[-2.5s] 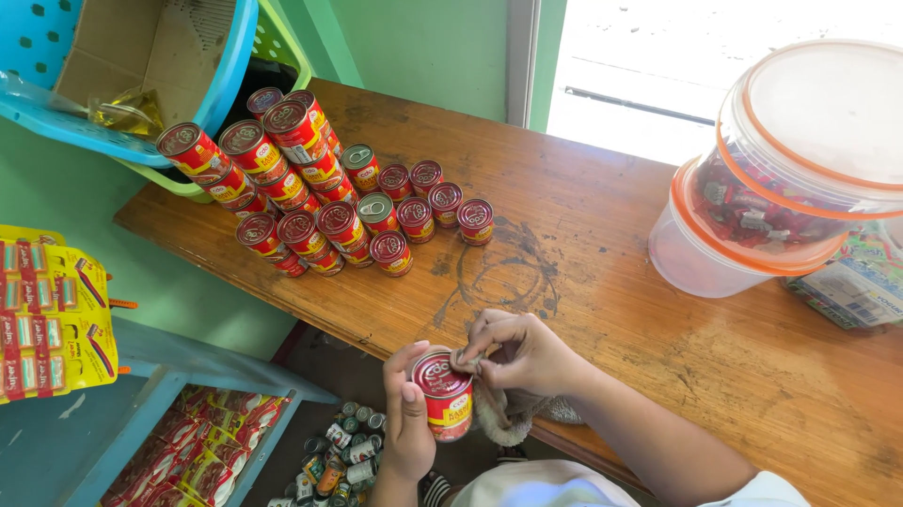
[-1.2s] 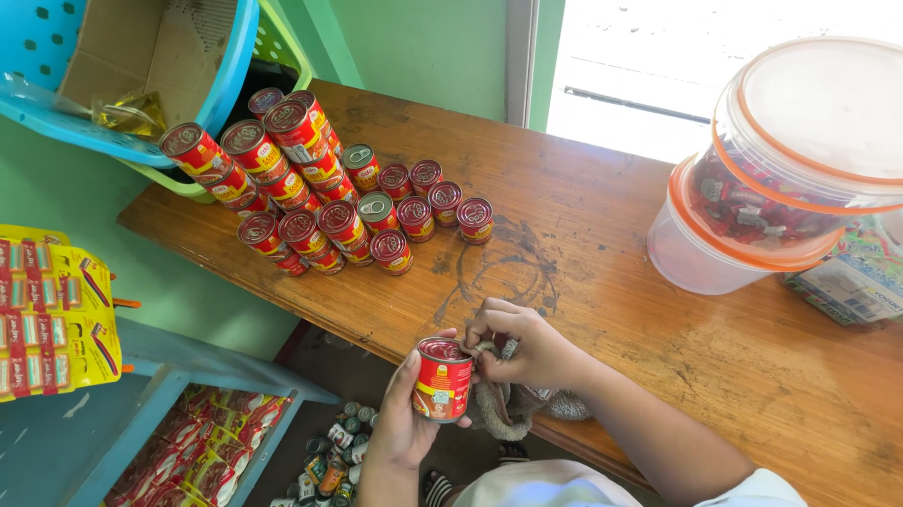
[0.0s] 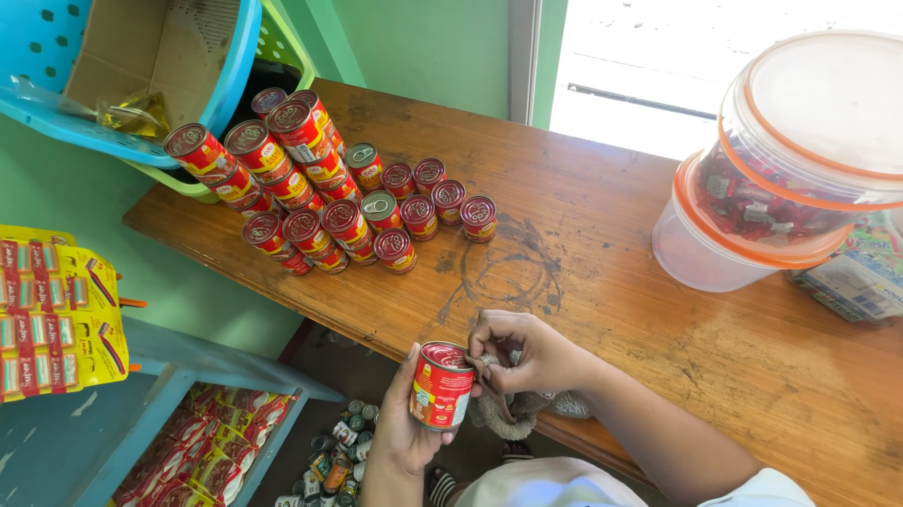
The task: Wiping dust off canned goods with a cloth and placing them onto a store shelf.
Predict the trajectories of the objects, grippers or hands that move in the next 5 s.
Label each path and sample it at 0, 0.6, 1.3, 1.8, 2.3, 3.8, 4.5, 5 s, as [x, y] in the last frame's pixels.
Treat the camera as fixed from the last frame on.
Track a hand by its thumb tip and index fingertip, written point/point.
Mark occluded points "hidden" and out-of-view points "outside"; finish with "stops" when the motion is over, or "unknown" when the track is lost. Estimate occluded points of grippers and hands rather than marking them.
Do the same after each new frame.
small red can with yellow label: [442, 386] [447, 386] [448, 409] [445, 366] [449, 407] [328, 424] outside outside
gray cleaning cloth: [504, 408] [511, 411] [512, 415] [505, 409] [511, 412] [507, 325] stops
left hand: [408, 349]/[464, 357] [461, 403]/[449, 355] [458, 441]/[456, 367] [454, 377]/[436, 329] [428, 429]/[453, 357] [322, 460]/[305, 410] outside outside
right hand: [492, 374]/[480, 360] [493, 380]/[484, 368] [497, 393]/[484, 382] [484, 377]/[478, 363] [499, 396]/[484, 382] [331, 472]/[296, 413] outside outside

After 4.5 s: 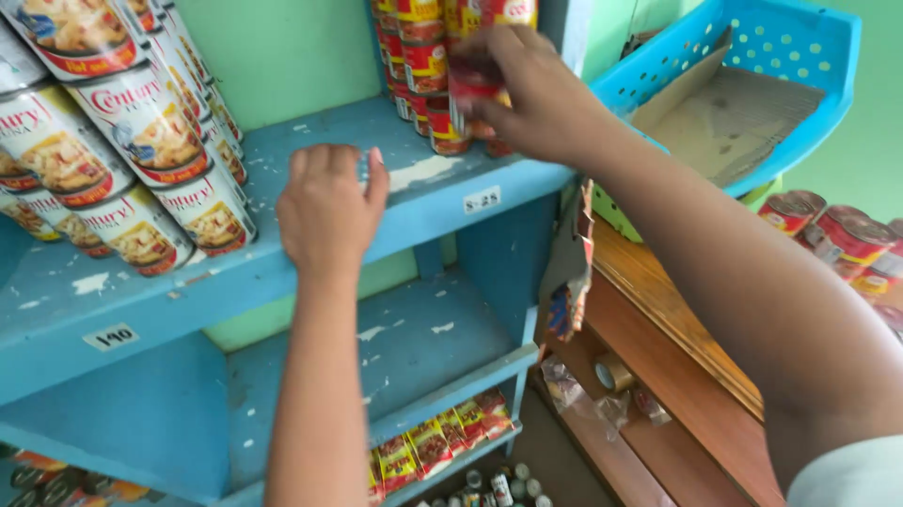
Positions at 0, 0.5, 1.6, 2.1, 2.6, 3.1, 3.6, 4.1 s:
small red can with yellow label: [477, 87] [429, 60] [462, 59] hidden hidden hidden hidden hidden
small red can with yellow label: [874, 364] [874, 364] [874, 364] [874, 364] [874, 364] [890, 373] [879, 426] [861, 434]
left hand: [370, 154]/[351, 161] [357, 139]/[346, 154] [368, 152]/[353, 159] [557, 331]/[554, 327] [830, 372]/[799, 326] [836, 398]/[795, 355] [821, 471]/[811, 418] [809, 470]/[806, 435]
right hand: [472, 103]/[467, 49] [425, 64]/[426, 27] [526, 351]/[502, 294] outside outside outside outside [873, 467]/[887, 433]

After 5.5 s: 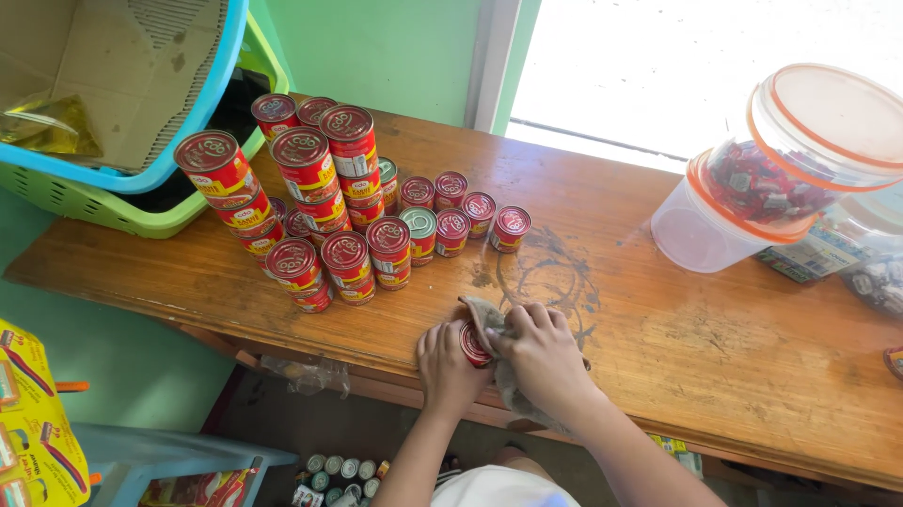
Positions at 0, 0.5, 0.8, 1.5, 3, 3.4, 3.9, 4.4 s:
gray cleaning cloth: [505, 359] [494, 353] [507, 361] [508, 359] [507, 368] [511, 363] [524, 377] [510, 343]
right hand: [506, 354]/[492, 336] [498, 365]/[483, 352] [505, 336]/[480, 310] [513, 343]/[494, 324] [500, 332]/[479, 320] [522, 318]/[514, 301] [506, 338]/[477, 326] [503, 370]/[484, 341]

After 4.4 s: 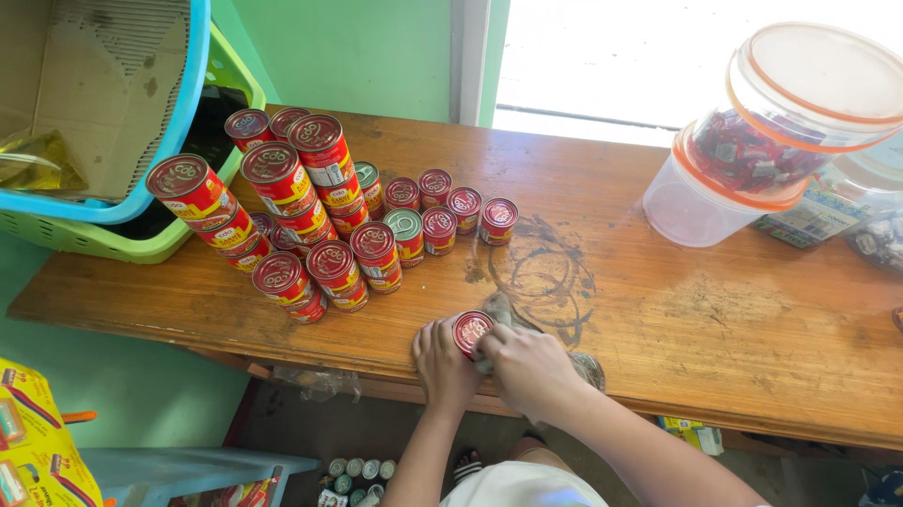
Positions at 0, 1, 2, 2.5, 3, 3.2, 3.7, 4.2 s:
gray cleaning cloth: [505, 338] [503, 356] [508, 359] [506, 353] [499, 345] [505, 365] [509, 367] [501, 362]
right hand: [502, 365]/[481, 338] [491, 347]/[466, 325] [500, 341]/[492, 330] [499, 350]/[487, 344] [488, 350]/[479, 344] [492, 336]/[476, 319] [498, 322]/[483, 311] [499, 350]/[472, 313]

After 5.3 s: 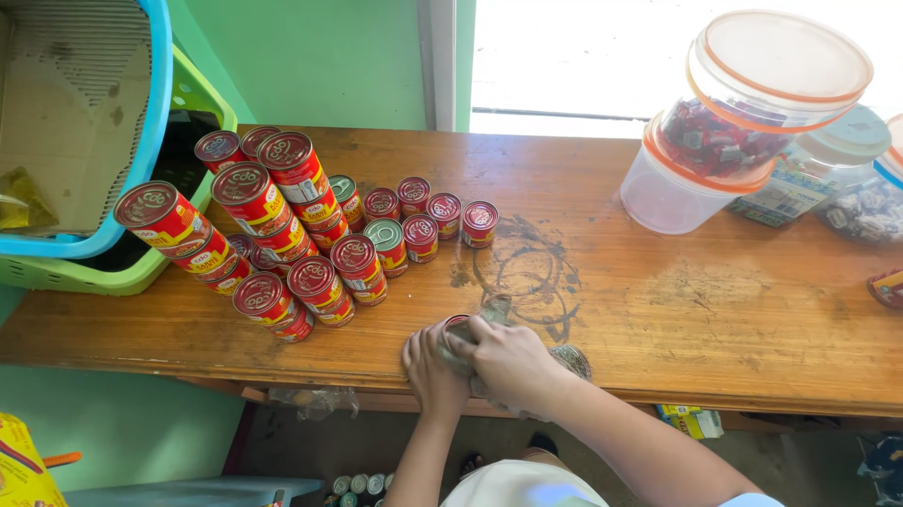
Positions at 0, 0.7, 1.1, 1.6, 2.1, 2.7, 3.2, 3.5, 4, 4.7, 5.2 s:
gray cleaning cloth: [491, 358] [493, 366] [534, 358] [529, 360] [529, 366] [504, 380] [515, 389] [511, 381] [510, 374] [500, 370] [501, 375]
small red can with yellow label: [456, 337] [454, 339] [460, 340] [459, 340] [458, 337] [456, 341] [461, 354] [458, 341] [459, 337] [453, 347] [453, 341]
right hand: [480, 363]/[453, 328] [482, 349]/[463, 312] [476, 395]/[472, 357] [480, 394]/[474, 344] [481, 383]/[465, 346] [505, 357]/[477, 322] [512, 367]/[482, 331] [487, 356]/[456, 333] [488, 356]/[467, 342] [486, 340]/[471, 316] [481, 344]/[465, 318]

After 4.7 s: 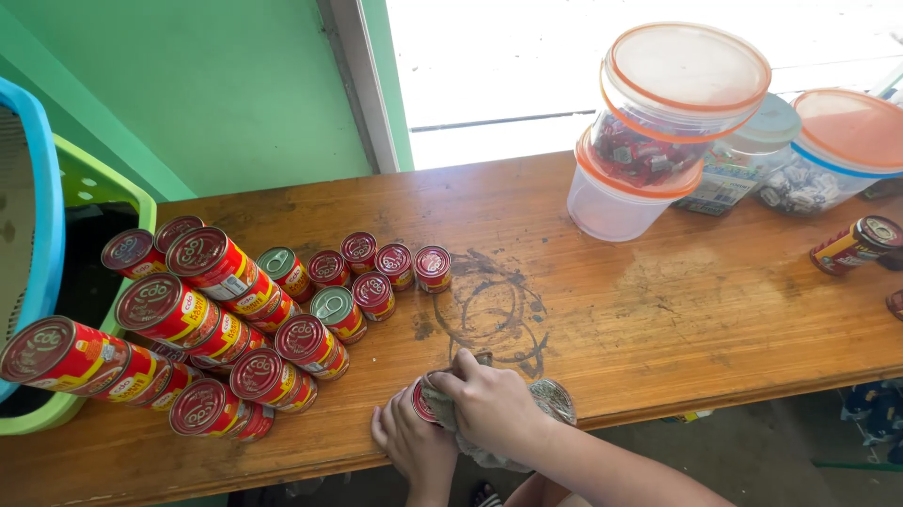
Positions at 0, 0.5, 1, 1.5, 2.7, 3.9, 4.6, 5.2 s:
gray cleaning cloth: [477, 425] [479, 431] [488, 437] [499, 419] [495, 416] [476, 452] [487, 471] [491, 454]
small red can with yellow label: [425, 400] [423, 393] [424, 396] [429, 391] [417, 386] [430, 394] [429, 417] [429, 419]
left hand: [441, 404]/[416, 384] [441, 406]/[414, 383] [440, 403]/[411, 388] [442, 404]/[413, 385] [436, 400]/[416, 381] [435, 404]/[413, 383] [449, 405]/[421, 410] [458, 426]/[419, 397]
right hand: [457, 395]/[437, 372] [452, 401]/[431, 375] [464, 418]/[443, 386] [463, 437]/[442, 399] [407, 453]/[397, 398] [454, 387]/[457, 367] [458, 453]/[445, 424] [480, 374]/[469, 353]

